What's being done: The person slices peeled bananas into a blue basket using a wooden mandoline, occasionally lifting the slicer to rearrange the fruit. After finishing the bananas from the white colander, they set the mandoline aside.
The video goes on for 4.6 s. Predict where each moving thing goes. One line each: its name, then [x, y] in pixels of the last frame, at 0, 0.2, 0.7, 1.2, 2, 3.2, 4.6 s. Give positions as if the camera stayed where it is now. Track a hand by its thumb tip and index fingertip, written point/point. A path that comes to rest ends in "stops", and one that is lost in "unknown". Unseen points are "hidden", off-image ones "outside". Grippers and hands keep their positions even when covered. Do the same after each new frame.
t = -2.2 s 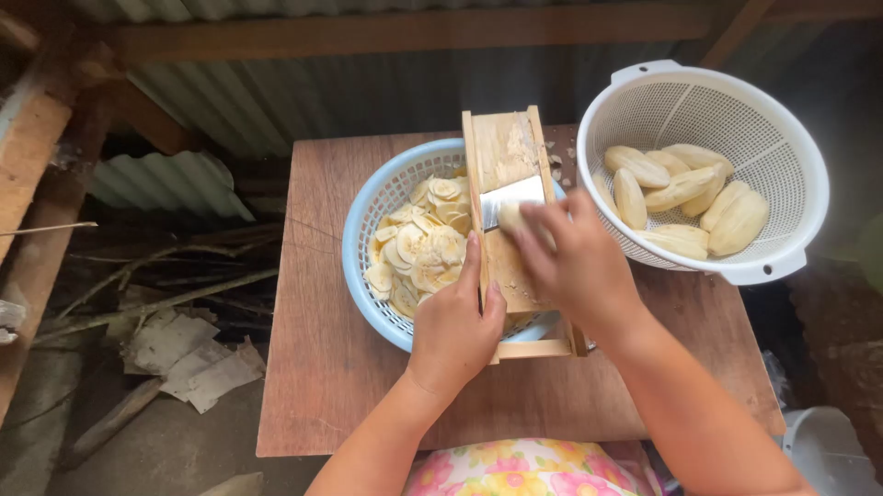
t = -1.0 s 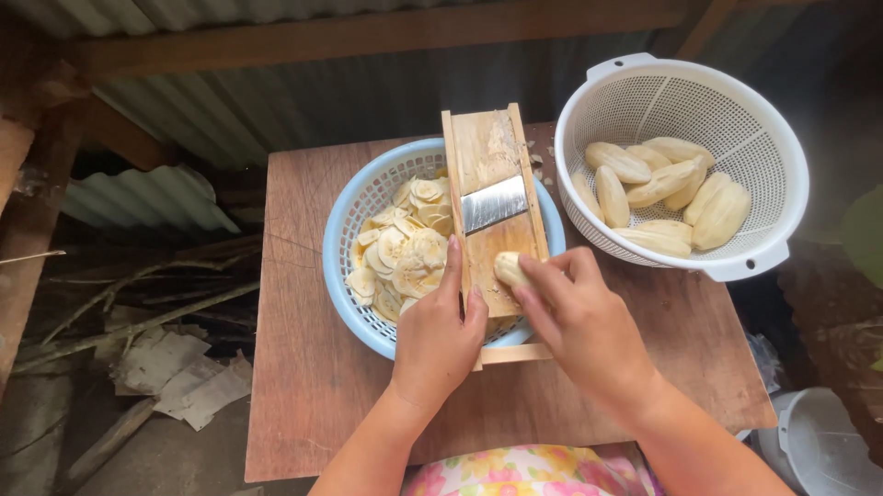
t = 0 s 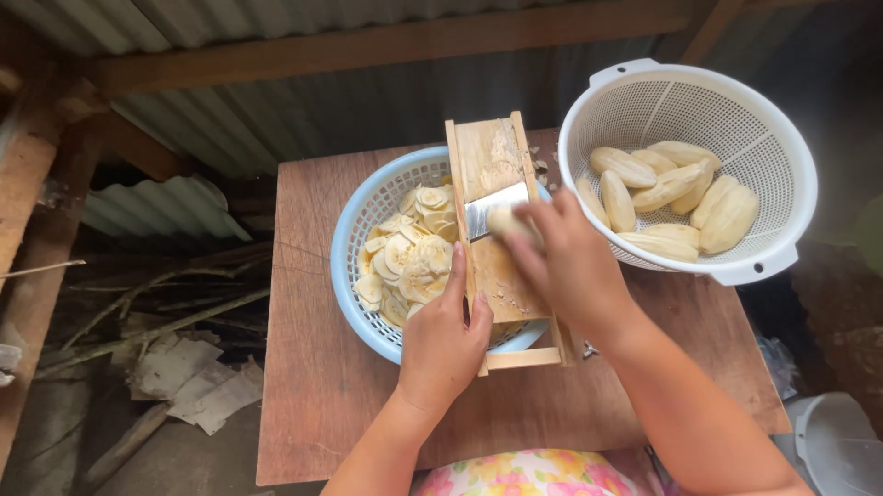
peeled banana piece: [508, 220] [507, 258] [513, 265] [509, 265] [496, 177] [494, 170] [503, 266]
right hand: [511, 242]/[520, 222] [515, 269]/[525, 252] [518, 277]/[526, 257] [515, 284]/[524, 264] [495, 189]/[509, 180] [491, 173]/[503, 165] [518, 290]/[513, 262]

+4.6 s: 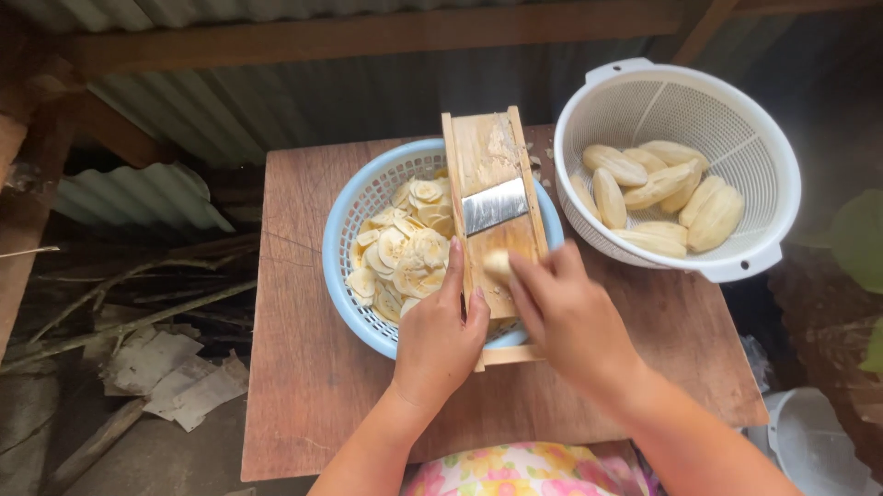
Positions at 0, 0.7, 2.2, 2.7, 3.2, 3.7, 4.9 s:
peeled banana piece: [501, 265] [501, 194] [499, 261] [507, 266] [501, 203] [503, 241] [505, 191]
right hand: [516, 289]/[512, 260] [503, 201]/[513, 188] [506, 280]/[511, 261] [515, 281]/[522, 262] [502, 212]/[510, 199] [512, 270]/[503, 229] [505, 203]/[500, 172]

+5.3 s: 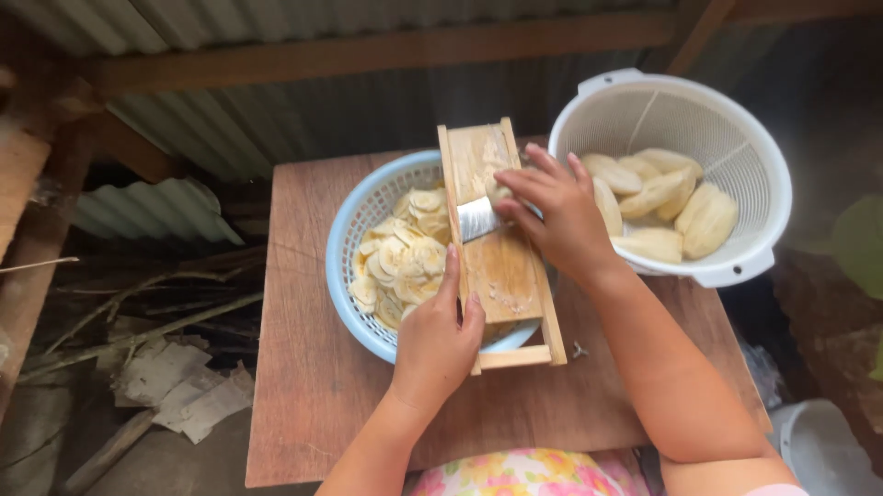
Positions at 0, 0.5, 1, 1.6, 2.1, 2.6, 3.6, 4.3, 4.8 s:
peeled banana piece: [502, 197] [496, 212] [502, 249] [492, 237] [501, 257] [505, 249] [493, 193] [501, 245] [502, 213]
right hand: [502, 208]/[497, 179] [506, 228]/[499, 199] [513, 270]/[505, 240] [504, 254]/[495, 223] [513, 275]/[502, 246] [516, 265]/[510, 240] [494, 201]/[499, 181] [510, 259]/[506, 233] [507, 220]/[509, 202]

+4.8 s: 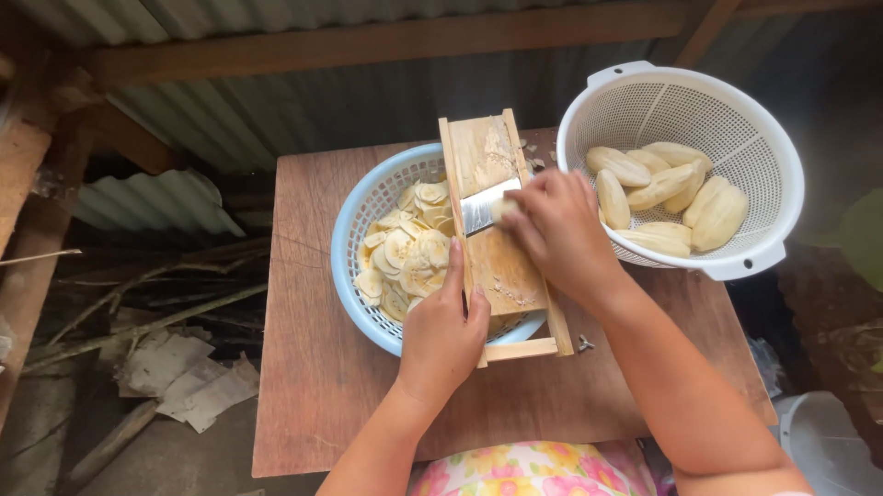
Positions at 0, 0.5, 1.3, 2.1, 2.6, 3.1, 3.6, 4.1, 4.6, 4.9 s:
peeled banana piece: [504, 211] [492, 190] [502, 255] [491, 182] [500, 242] [504, 234] [502, 250] [498, 220] [495, 192] [507, 230]
right hand: [509, 217]/[511, 200] [497, 195]/[497, 178] [510, 265]/[509, 243] [491, 182]/[496, 169] [509, 260]/[503, 235] [514, 250]/[504, 231] [510, 267]/[506, 246] [505, 234]/[501, 219] [500, 199]/[497, 187] [515, 245]/[512, 232]

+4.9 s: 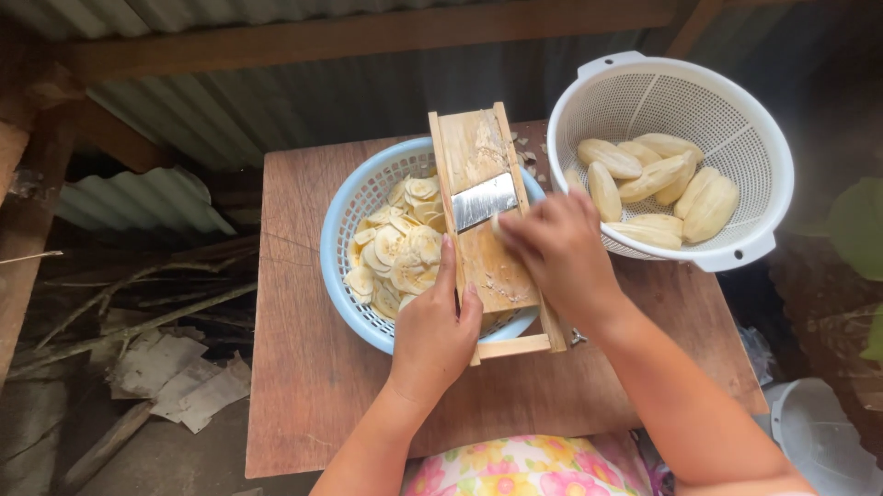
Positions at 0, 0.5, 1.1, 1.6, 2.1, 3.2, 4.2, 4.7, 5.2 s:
peeled banana piece: [499, 225] [497, 251] [473, 174] [472, 218] [478, 247] [490, 189] [491, 209] [489, 200] [485, 200]
right hand: [508, 240]/[504, 227] [505, 270]/[502, 252] [473, 175]/[473, 168] [477, 228]/[478, 217] [486, 262]/[484, 246] [492, 197]/[491, 179] [493, 224]/[490, 206] [504, 232]/[497, 222] [489, 230]/[488, 221]

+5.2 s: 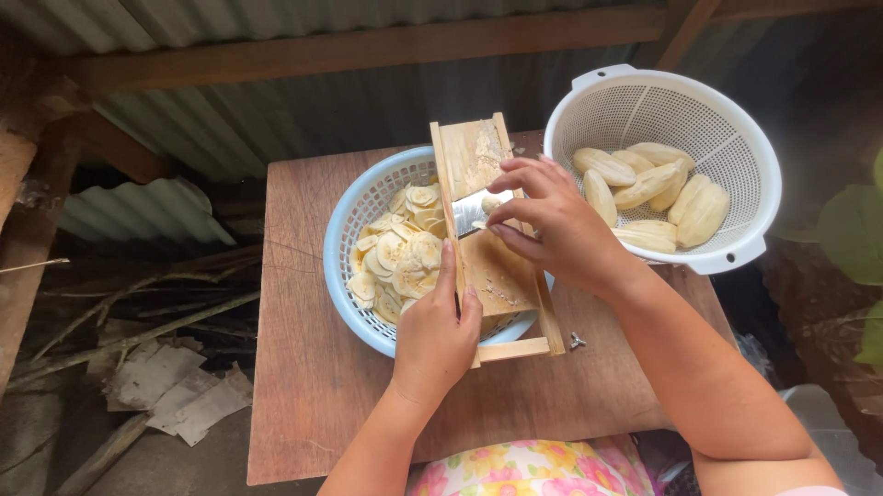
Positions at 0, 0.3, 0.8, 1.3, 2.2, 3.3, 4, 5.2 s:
wooden mandoline slicer: [493, 236] [487, 234] [494, 240] [497, 238] [496, 236] [500, 239] [512, 248] [501, 247]
peeled banana piece: [491, 205] [492, 216] [493, 233] hidden hidden hidden hidden [505, 251]
left hand: [470, 294]/[444, 242] [466, 292]/[441, 243] [471, 297]/[446, 244] [475, 296]/[450, 242] [473, 295]/[449, 242] [477, 296]/[451, 241] [479, 306]/[470, 310] [473, 301]/[453, 246]
right hand: [494, 235]/[494, 226] [438, 224]/[440, 215] [504, 251]/[499, 229] [495, 225]/[504, 209] [495, 244]/[495, 229] [476, 244]/[477, 234] [443, 248]/[439, 245] [513, 257]/[514, 247]

